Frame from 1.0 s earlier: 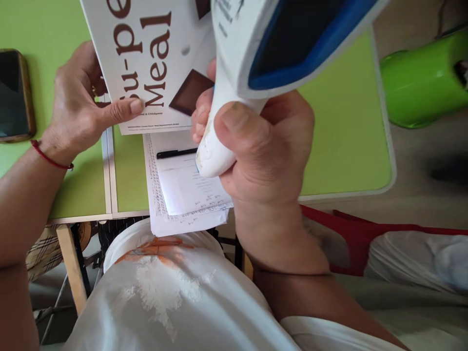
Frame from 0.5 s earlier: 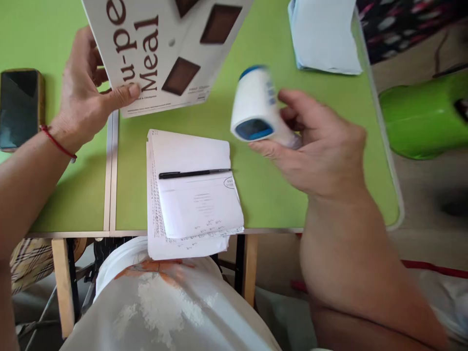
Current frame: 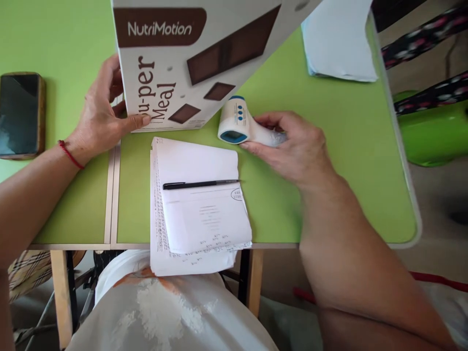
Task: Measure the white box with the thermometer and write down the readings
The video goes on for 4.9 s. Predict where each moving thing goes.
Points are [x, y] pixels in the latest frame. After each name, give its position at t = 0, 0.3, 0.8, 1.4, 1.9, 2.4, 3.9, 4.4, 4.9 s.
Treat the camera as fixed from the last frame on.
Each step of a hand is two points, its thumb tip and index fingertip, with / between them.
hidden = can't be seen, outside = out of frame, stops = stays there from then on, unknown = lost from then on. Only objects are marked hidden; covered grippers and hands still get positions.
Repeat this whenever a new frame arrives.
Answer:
black pen: [202, 183] [202, 183] [260, 169] [223, 149] [213, 155] [212, 156] [219, 154] [220, 156] [223, 156]
left hand: [155, 115]/[140, 62] [140, 151]/[136, 123] [151, 183]/[174, 183] [153, 185]/[166, 184] [154, 179]/[162, 180] stops
right hand: [235, 145]/[250, 124] [233, 176]/[227, 168] [255, 172]/[254, 177] [174, 145]/[177, 146] [165, 147]/[171, 156] [166, 147]/[171, 155] [169, 144]/[176, 154] stops

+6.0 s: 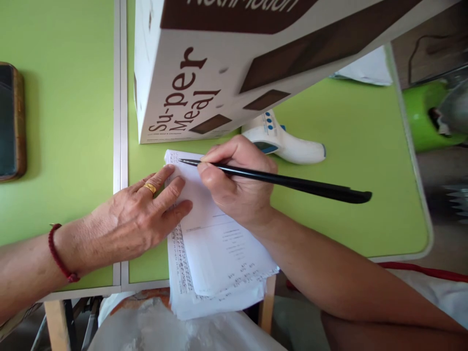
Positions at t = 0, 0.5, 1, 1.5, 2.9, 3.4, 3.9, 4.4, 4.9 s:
white NutriMotion meal box: [238, 54] [238, 54] [238, 54] [242, 26] [259, 111] [250, 104] [254, 109] [257, 93] outside
white and blue infrared thermometer: [279, 140] [279, 140] [279, 140] [279, 140] hidden hidden hidden hidden [288, 133]
black pen: hidden [278, 244] [241, 221] [332, 237] stops
left hand: [171, 208]/[182, 203] [163, 209]/[182, 204] [167, 140]/[112, 68] [168, 141]/[144, 77] [185, 217]/[164, 158] [180, 215]/[159, 159] [179, 219]/[163, 156] [185, 212]/[162, 146] [163, 141]/[115, 44]
right hand: [200, 161]/[205, 171] [279, 173]/[253, 184] [262, 203]/[247, 203] [283, 160]/[277, 132] [260, 325]/[220, 250] [251, 321]/[217, 274] [246, 320]/[217, 293] [356, 347]/[289, 294] [258, 153]/[277, 131]

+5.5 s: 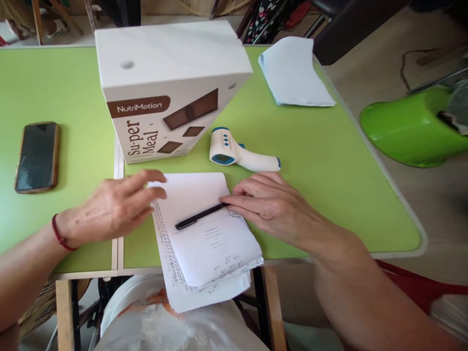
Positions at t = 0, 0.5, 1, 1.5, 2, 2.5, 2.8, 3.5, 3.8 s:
black pen: [205, 213] [408, 177] [248, 151] [250, 157] [221, 164] [227, 166] [219, 170] stops
left hand: [147, 200]/[158, 195] [169, 208]/[185, 210] [175, 210]/[187, 207] [179, 209]/[180, 211] [190, 235]/[188, 210] [187, 232]/[189, 203] [185, 223]/[189, 201] [185, 224]/[189, 201] [184, 230]/[188, 201]
right hand: [230, 203]/[221, 204] [285, 174]/[293, 176] [196, 169]/[194, 166] [200, 171]/[201, 169] [186, 171]/[191, 172] [187, 169]/[195, 177] [183, 173]/[190, 181] stops

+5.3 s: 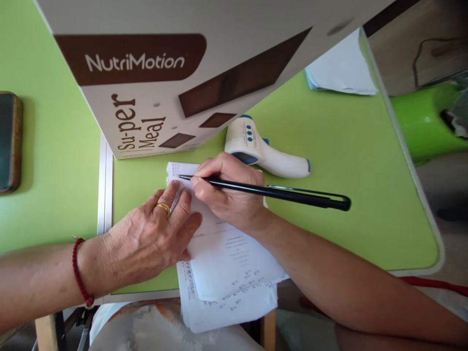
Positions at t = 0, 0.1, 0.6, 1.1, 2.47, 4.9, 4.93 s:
white NutriMotion meal box: [190, 63] [190, 63] [190, 63] [190, 63] [190, 63] [221, 116] [221, 115]
white and blue infrared thermometer: [262, 150] [262, 150] [262, 150] [262, 150] [262, 150] [250, 285] [250, 285]
black pen: [264, 191] [271, 189] [267, 191] [266, 190] [294, 240] stops
right hand: [191, 176]/[203, 188] [194, 174]/[204, 187] [194, 175]/[204, 187] [193, 175]/[204, 187] [280, 200]/[275, 183] [213, 314]/[202, 305] [212, 314]/[201, 305]

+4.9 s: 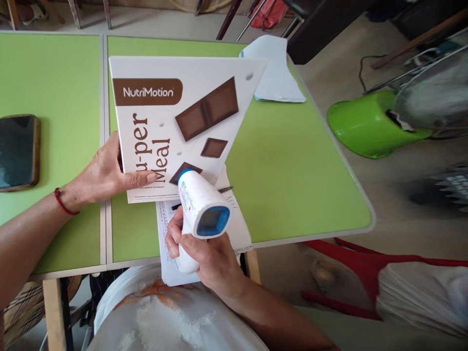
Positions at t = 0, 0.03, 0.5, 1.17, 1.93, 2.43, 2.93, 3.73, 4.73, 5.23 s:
white NutriMotion meal box: [179, 122] [179, 122] [179, 121] [181, 119] [153, 115] [159, 120] stops
white and blue infrared thermometer: [199, 216] [199, 216] [200, 216] [204, 216] [226, 136] [224, 139] stops
black pen: [224, 190] [224, 190] [224, 190] [224, 190] [224, 190] [192, 194] [197, 153] [170, 154] [174, 160] [177, 159]
left hand: [156, 183]/[151, 145] [156, 183]/[151, 145] [156, 183]/[152, 143] [155, 178]/[145, 137] [139, 136]/[131, 111] [160, 204]/[177, 195] [164, 199]/[168, 201] [164, 200]/[162, 198] stops
right hand: [179, 237]/[176, 243] [178, 238]/[175, 243] [178, 237]/[177, 246] [190, 243]/[187, 242] [217, 152]/[229, 135] [218, 193]/[217, 197] [213, 152]/[222, 156] [170, 172]/[173, 173] stops

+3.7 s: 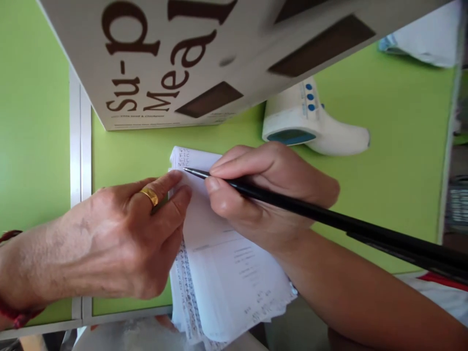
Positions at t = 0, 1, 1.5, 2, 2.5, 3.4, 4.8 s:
left hand: [183, 237]/[175, 223] [188, 244]/[175, 220] [185, 242]/[172, 220] [181, 241]/[170, 223] [186, 243]/[172, 221] [183, 243]/[168, 223] [167, 232]/[140, 194]
right hand: [203, 184]/[212, 189] [194, 186]/[206, 191] [200, 183]/[210, 190] [204, 181]/[212, 193] [205, 184]/[219, 196] [210, 182]/[224, 192] [292, 188]/[247, 168]

